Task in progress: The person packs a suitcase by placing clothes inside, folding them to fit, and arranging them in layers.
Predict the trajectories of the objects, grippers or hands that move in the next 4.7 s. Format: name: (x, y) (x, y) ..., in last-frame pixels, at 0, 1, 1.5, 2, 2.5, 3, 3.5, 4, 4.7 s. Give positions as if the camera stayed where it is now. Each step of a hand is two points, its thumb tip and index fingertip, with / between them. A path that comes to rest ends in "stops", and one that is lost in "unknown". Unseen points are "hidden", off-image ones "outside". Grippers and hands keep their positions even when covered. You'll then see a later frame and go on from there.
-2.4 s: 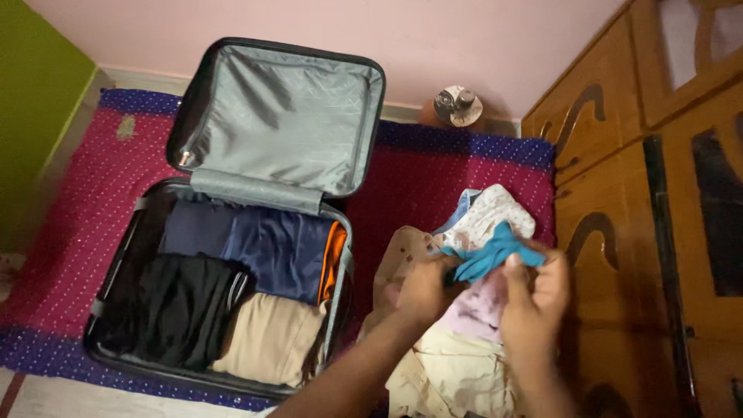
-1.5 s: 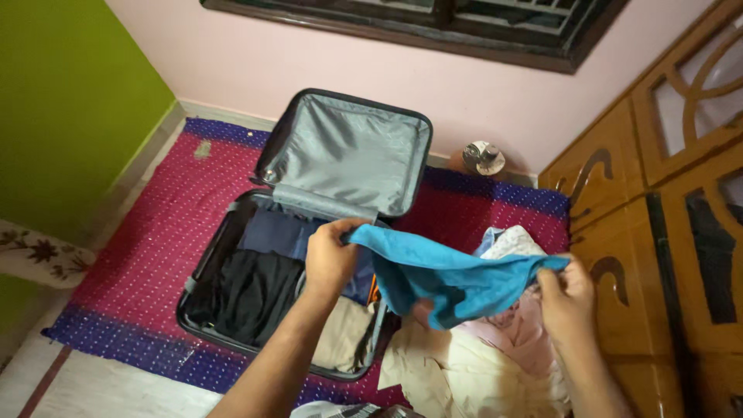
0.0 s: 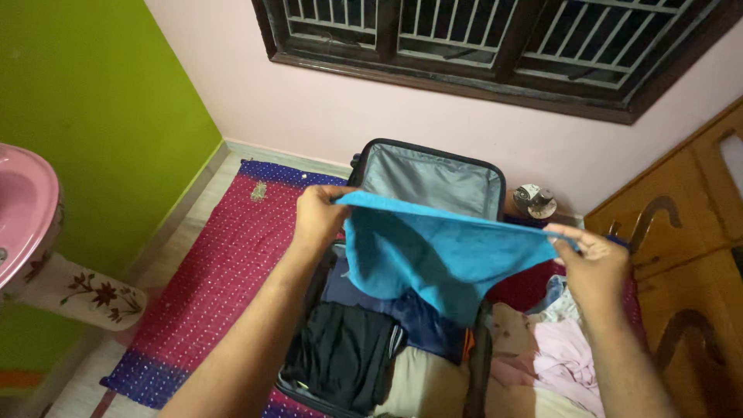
bright blue towel: (435, 250) (394, 315) (390, 342) (392, 334) (397, 324) (395, 314) (394, 311) (393, 309) (396, 322)
left hand: (348, 207)/(357, 189) (301, 365)/(310, 354) (298, 403)/(301, 394) (307, 388)/(300, 387) (322, 308)/(320, 305) (331, 270)/(329, 270) (334, 269)/(333, 265) (333, 271)/(331, 263) (324, 304)/(332, 298)
right hand: (552, 239)/(550, 226) (481, 404)/(476, 391) outside (478, 416)/(471, 410) (480, 334)/(478, 326) (470, 294)/(472, 289) (464, 288)/(472, 277) (460, 290)/(461, 275) (465, 299)/(443, 273)

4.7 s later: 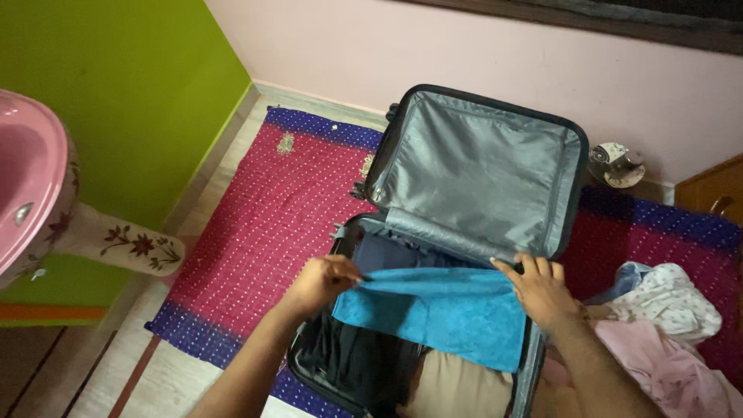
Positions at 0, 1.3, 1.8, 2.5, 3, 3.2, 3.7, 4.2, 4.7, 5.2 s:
bright blue towel: (432, 311) (419, 344) (415, 357) (404, 360) (406, 349) (408, 346) (407, 354) (404, 358) (402, 381) (396, 384)
left hand: (351, 286)/(359, 280) (318, 324)/(326, 325) (319, 371)/(324, 375) outside outside outside outside/(483, 416) outside/(495, 385) (476, 390)/(486, 360) (459, 380)/(464, 351)
right hand: (518, 290)/(493, 257) (538, 410)/(514, 394) outside/(499, 417) (492, 335)/(499, 317) (503, 332)/(505, 320) (511, 333)/(510, 321) (510, 335)/(500, 326) (502, 342)/(504, 321) (489, 378)/(509, 340) (479, 391)/(498, 347)

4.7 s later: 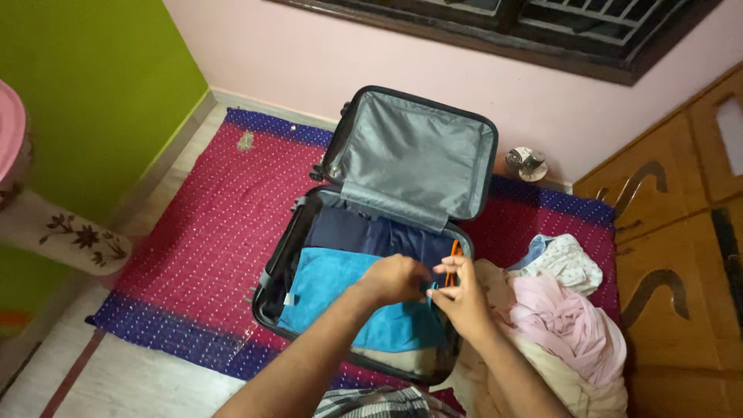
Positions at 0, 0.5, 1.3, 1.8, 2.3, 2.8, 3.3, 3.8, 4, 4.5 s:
bright blue towel: (362, 302) (358, 302) (389, 188) (414, 163) (371, 266) (373, 294) (373, 282) (379, 265) stops
left hand: (421, 301)/(429, 279) (408, 286)/(412, 265) (395, 135)/(386, 129) (375, 150)/(371, 149) (343, 319)/(344, 314) (339, 371)/(341, 363) (341, 336)/(342, 334) (348, 240)/(344, 241) (352, 227)/(344, 228) (344, 230)/(344, 225)
right hand: (431, 292)/(445, 260) (424, 304)/(437, 267) (459, 167)/(461, 156) (461, 182)/(463, 166) (422, 333)/(419, 324) (424, 372)/(417, 360) (426, 336)/(418, 325) (421, 248)/(420, 237) (421, 236)/(419, 228) (408, 233)/(408, 222)

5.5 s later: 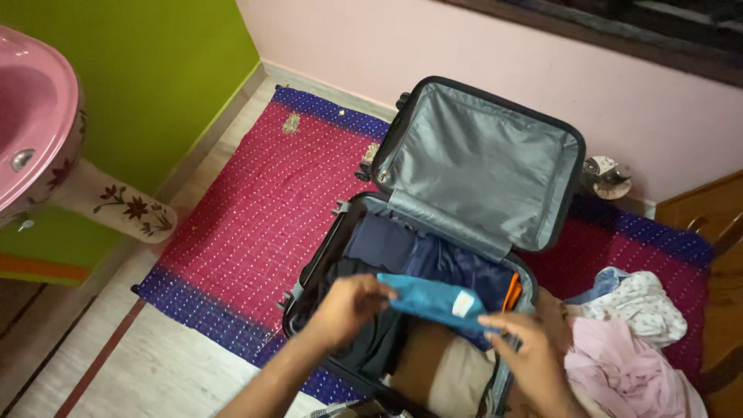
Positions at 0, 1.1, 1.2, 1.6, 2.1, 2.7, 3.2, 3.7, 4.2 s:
bright blue towel: (433, 302) (425, 334) (423, 334) (420, 335) (431, 349) (382, 335) (357, 337) stops
left hand: (384, 307)/(392, 296) (382, 313)/(381, 300) (381, 312)/(379, 301) (383, 316)/(375, 302) (392, 333)/(383, 318) (345, 303)/(338, 284) (325, 327)/(327, 288) (348, 349)/(352, 306) (350, 353)/(352, 311)
right hand: (488, 338)/(482, 317) (464, 324)/(467, 307) (462, 322)/(465, 307) (455, 325)/(474, 312) (468, 351)/(474, 336) (422, 352)/(431, 335) (387, 344)/(405, 318) (359, 352)/(377, 314) (357, 356)/(376, 320)

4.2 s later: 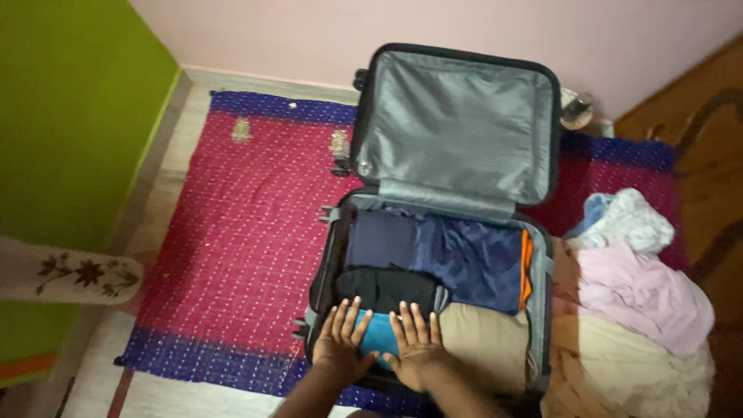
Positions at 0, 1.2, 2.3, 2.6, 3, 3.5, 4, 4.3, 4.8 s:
cream garment: (633, 362) (633, 362) (633, 362) (633, 362) (633, 362) outside (687, 330) (595, 269) (651, 309)
light pink garment: (642, 296) (642, 296) (642, 296) (642, 296) (642, 296) (642, 296) (642, 296) (622, 349) (656, 343)
left hand: (378, 354)/(367, 310) (376, 356)/(365, 310) (596, 381)/(602, 339) (623, 405)/(635, 362) (601, 399)/(600, 361) (641, 375)/(610, 367) (613, 289)/(605, 295) (609, 265)/(586, 252) (654, 332)/(604, 310)
right hand: (386, 356)/(395, 313) (392, 364)/(396, 316) (582, 385)/(604, 363) (594, 403)/(617, 397) outside (657, 366)/(666, 367) (649, 366)/(653, 353) (669, 384)/(689, 393) (674, 363)/(699, 362)

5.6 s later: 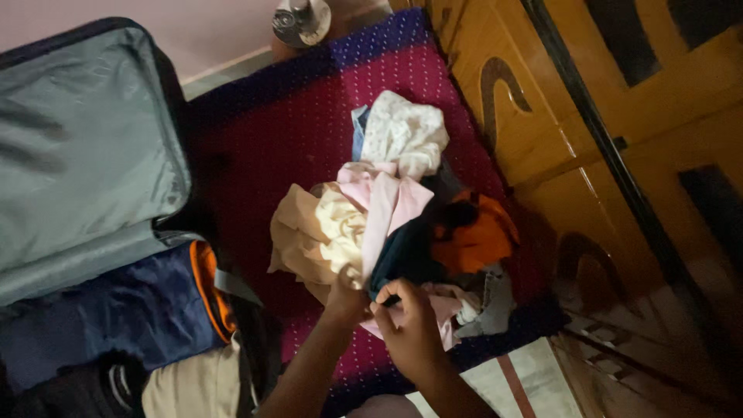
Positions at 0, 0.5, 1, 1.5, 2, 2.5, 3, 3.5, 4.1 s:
cream garment: (319, 236) (260, 235) (260, 235) (260, 235) (260, 235) (260, 235) (260, 235) (260, 235) hidden
dark teal garment: (406, 258) (391, 296) (286, 388) outside outside outside outside outside outside
left hand: (372, 283)/(358, 267) (333, 271)/(391, 278) (254, 354)/(275, 274) outside outside outside outside outside outside
right hand: (374, 306)/(384, 299) (362, 371)/(368, 385) outside (291, 375)/(282, 344) outside outside outside/(49, 413) outside outside

